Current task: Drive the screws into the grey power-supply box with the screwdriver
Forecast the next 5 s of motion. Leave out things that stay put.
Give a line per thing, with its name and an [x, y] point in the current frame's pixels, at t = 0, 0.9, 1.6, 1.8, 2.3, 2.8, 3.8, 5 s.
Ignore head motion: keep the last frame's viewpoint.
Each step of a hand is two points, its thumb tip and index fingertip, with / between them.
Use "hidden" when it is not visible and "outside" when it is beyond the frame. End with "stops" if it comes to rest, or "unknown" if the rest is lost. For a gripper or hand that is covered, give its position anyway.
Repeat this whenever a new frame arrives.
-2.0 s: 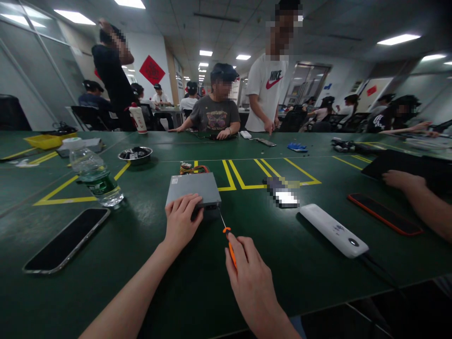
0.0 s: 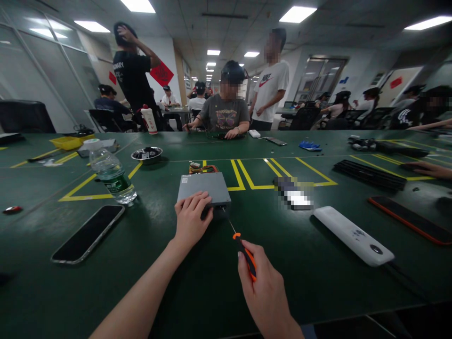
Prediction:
orange and black screwdriver: [240, 244] [226, 244] [226, 246] [225, 245] [221, 247] [218, 248] [219, 246] [236, 249]
right hand: [245, 255]/[240, 245] [225, 252]/[222, 246] [224, 245]/[224, 248] [223, 245]/[223, 246] [224, 243]/[216, 246] [219, 244]/[214, 248] [222, 242]/[217, 248] [238, 246]/[231, 251]

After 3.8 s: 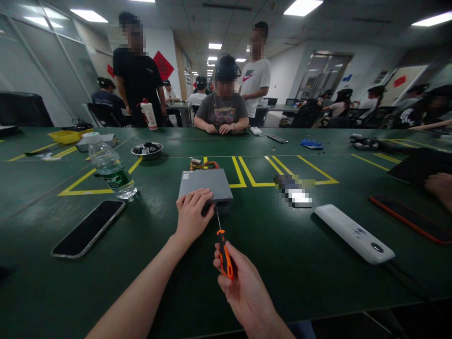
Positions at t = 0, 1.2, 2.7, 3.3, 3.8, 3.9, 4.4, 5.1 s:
orange and black screwdriver: [222, 242] [238, 245] [238, 240] [242, 238] [241, 237] stops
right hand: [224, 239]/[220, 244] [241, 243]/[234, 248] [240, 241]/[235, 240] [244, 257]/[244, 233] [241, 260]/[237, 238] [242, 259]/[239, 237] [242, 255]/[238, 234] [239, 259]/[239, 239]

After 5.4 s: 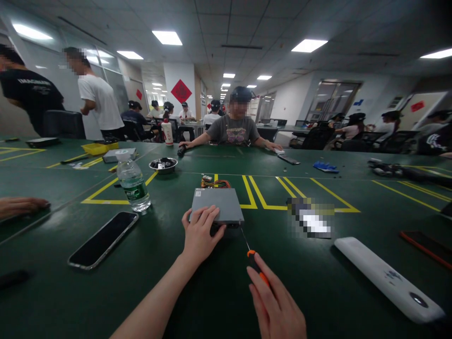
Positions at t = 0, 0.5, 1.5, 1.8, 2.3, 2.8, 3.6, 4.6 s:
orange and black screwdriver: [254, 262] [259, 262] [259, 266] [243, 270] [234, 269] [244, 265] [237, 268] [235, 271]
right hand: [254, 291]/[248, 269] [259, 291]/[260, 266] [262, 280]/[262, 268] [247, 287]/[244, 272] [235, 283]/[231, 270] [246, 278]/[245, 263] [233, 275]/[238, 269] [235, 268]/[230, 269]

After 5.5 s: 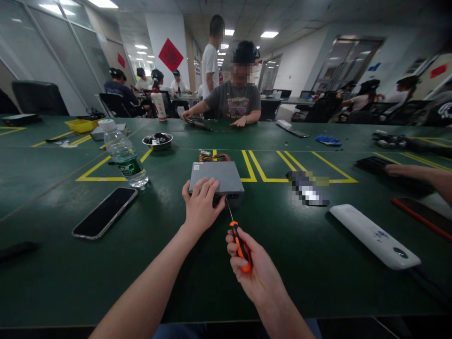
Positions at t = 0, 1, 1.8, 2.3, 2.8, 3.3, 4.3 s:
orange and black screwdriver: [236, 234] [249, 237] [252, 234] [251, 235] [255, 232] [257, 227] [255, 231]
right hand: [236, 230]/[233, 231] [249, 231]/[244, 233] [253, 230]/[246, 232] [252, 229]/[244, 232] [252, 232]/[252, 230] [258, 238]/[254, 225] [253, 243]/[251, 229]

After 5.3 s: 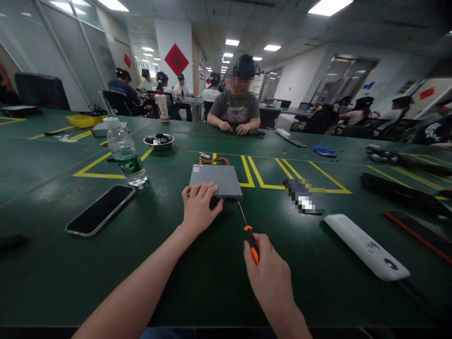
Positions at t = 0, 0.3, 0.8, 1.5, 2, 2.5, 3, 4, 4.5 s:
orange and black screwdriver: [250, 234] [251, 237] [236, 239] [233, 236] [231, 234] [229, 237] stops
left hand: [220, 200]/[220, 189] [220, 200]/[219, 189] [219, 200]/[218, 189] [224, 209]/[229, 203] [225, 213]/[233, 211] [219, 201]/[221, 182] [219, 200]/[222, 186] stops
right hand: [246, 243]/[247, 243] [253, 234]/[244, 241] [238, 237]/[232, 245] [235, 235]/[231, 239] [234, 278]/[219, 256] [227, 277]/[224, 261] [223, 281]/[221, 260] [222, 281]/[224, 264] [227, 276]/[224, 262]

